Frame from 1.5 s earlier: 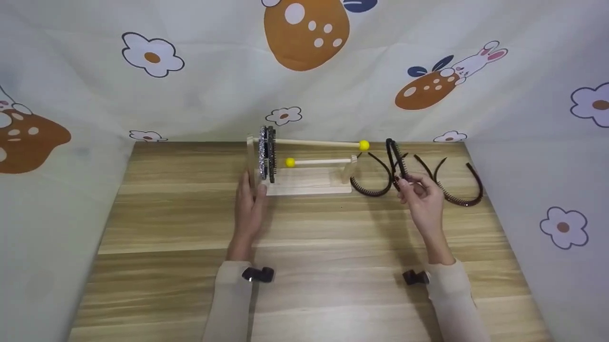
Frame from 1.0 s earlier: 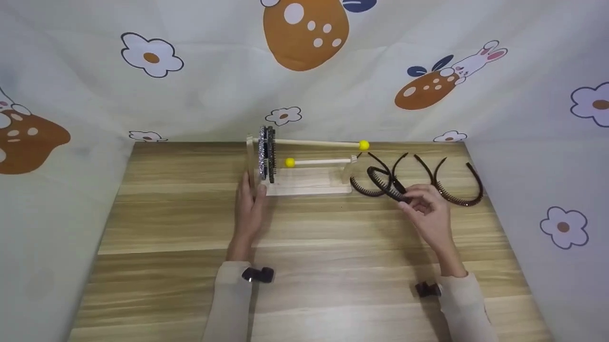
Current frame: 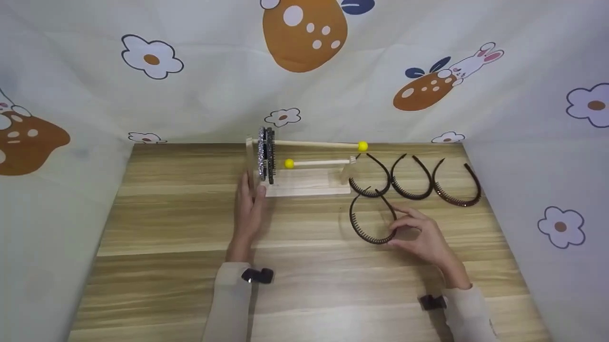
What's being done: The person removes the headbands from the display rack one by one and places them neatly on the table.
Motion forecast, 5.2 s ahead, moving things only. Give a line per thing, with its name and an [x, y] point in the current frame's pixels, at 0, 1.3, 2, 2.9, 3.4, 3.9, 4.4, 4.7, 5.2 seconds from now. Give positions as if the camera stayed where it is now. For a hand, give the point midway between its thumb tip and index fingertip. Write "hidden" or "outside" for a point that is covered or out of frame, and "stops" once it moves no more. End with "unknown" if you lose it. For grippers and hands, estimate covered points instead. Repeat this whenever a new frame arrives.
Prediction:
right hand: [385, 239] [386, 247] [383, 240] [362, 207] [349, 201] [334, 197] [316, 190] [309, 186] [297, 179]

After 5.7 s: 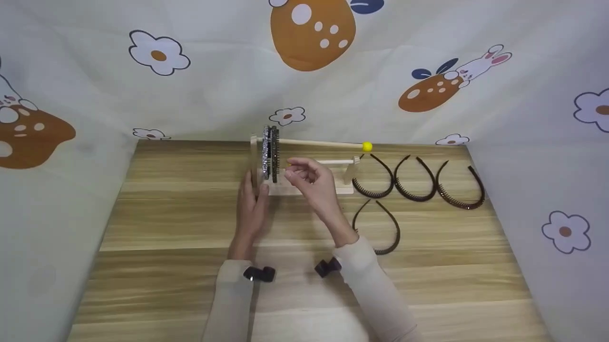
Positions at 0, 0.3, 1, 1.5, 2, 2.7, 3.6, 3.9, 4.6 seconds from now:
dark toothed headband with small studs: [275, 154] [275, 154] [275, 152] [277, 152] [282, 148] [288, 143] [308, 134] [314, 131] [334, 131]
right hand: [283, 170] [276, 166] [269, 167] [270, 168] [275, 164] [286, 158] [308, 149] [315, 148] [336, 147]

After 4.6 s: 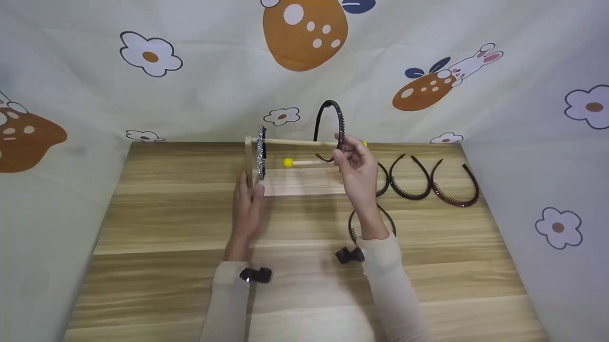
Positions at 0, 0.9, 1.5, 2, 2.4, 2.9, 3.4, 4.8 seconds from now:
dark toothed headband with small studs: [329, 131] [359, 131] [370, 129] [382, 136] [391, 145] [394, 151] [397, 164] [415, 202]
right hand: [331, 147] [360, 145] [372, 144] [381, 151] [389, 161] [395, 169] [402, 181] [425, 228]

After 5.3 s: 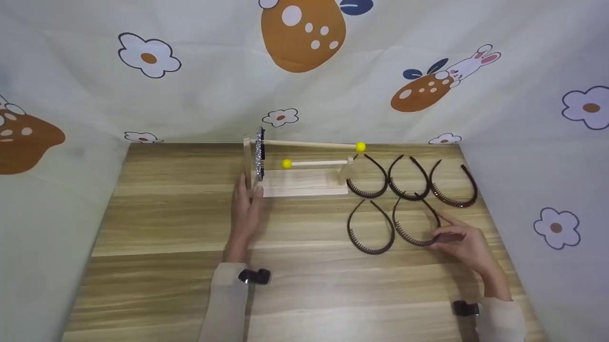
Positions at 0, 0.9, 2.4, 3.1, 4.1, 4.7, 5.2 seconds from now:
right hand: [428, 244] [429, 253] [422, 233] [398, 219] [363, 199] [326, 195] [303, 193]

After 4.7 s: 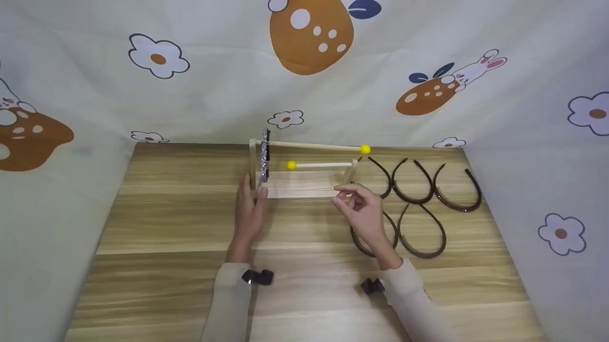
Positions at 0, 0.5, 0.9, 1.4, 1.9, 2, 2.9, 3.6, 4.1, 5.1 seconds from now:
silver rhinestone headband: [265, 156] [265, 156] [265, 156] [265, 156] [265, 156] [265, 156] [265, 155] [270, 152] [278, 145] [302, 138]
right hand: [330, 197] [307, 194] [291, 194] [273, 191] [265, 176] [264, 174] [257, 176] [264, 172] [273, 165] [301, 157]

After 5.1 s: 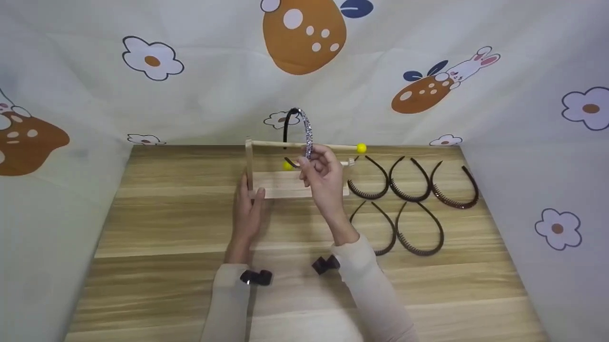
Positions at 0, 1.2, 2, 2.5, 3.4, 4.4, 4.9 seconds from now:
silver rhinestone headband: [298, 138] [334, 135] [355, 134] [370, 134] [380, 142] [397, 163] [408, 185]
right hand: [298, 157] [333, 153] [354, 151] [369, 151] [376, 159] [398, 183] [414, 206]

